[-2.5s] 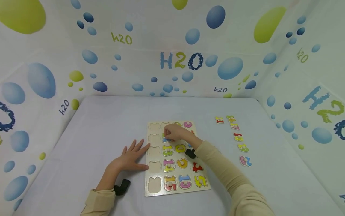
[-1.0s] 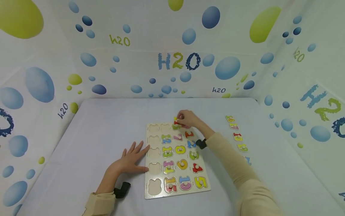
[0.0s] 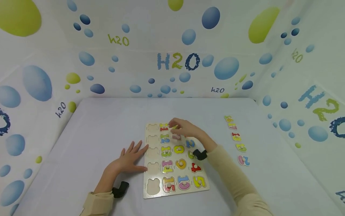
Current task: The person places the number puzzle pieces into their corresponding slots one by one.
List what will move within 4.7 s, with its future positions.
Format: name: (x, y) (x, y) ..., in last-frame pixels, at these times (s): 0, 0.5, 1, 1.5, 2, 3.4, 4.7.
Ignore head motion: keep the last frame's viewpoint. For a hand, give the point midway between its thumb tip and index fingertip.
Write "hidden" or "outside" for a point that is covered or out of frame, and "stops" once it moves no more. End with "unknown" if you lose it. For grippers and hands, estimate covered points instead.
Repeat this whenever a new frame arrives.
blue and pink number 20 puzzle piece: (244, 160) (245, 159) (236, 153) (159, 171) (153, 186) stops
yellow and green number 19 puzzle piece: (241, 148) (241, 148) (241, 148) (241, 148) (241, 148) (241, 148) (153, 167)
right hand: (168, 128) (236, 156) (228, 153) (155, 170) (148, 189) (234, 144) (146, 167)

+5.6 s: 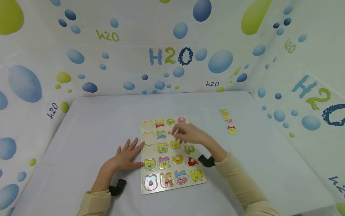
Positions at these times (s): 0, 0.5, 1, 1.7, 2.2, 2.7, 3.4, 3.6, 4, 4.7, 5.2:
red and yellow number 18 puzzle piece: (232, 130) hidden hidden (148, 149) stops
yellow and pink number 17 puzzle piece: (227, 118) (227, 118) (227, 118) (227, 118) (227, 118) (224, 118) (220, 118) (182, 117) (152, 132) (148, 137) (148, 137)

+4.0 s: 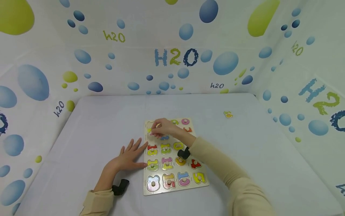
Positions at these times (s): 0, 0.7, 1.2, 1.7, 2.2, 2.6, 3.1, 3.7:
green and orange number 16 puzzle piece: (228, 115) (228, 115) (228, 115) (228, 115) (211, 112) (162, 118) (151, 126) (151, 126)
right hand: (148, 131) (147, 136) (163, 119) (227, 112) (207, 112) (161, 118) (147, 125) (146, 126)

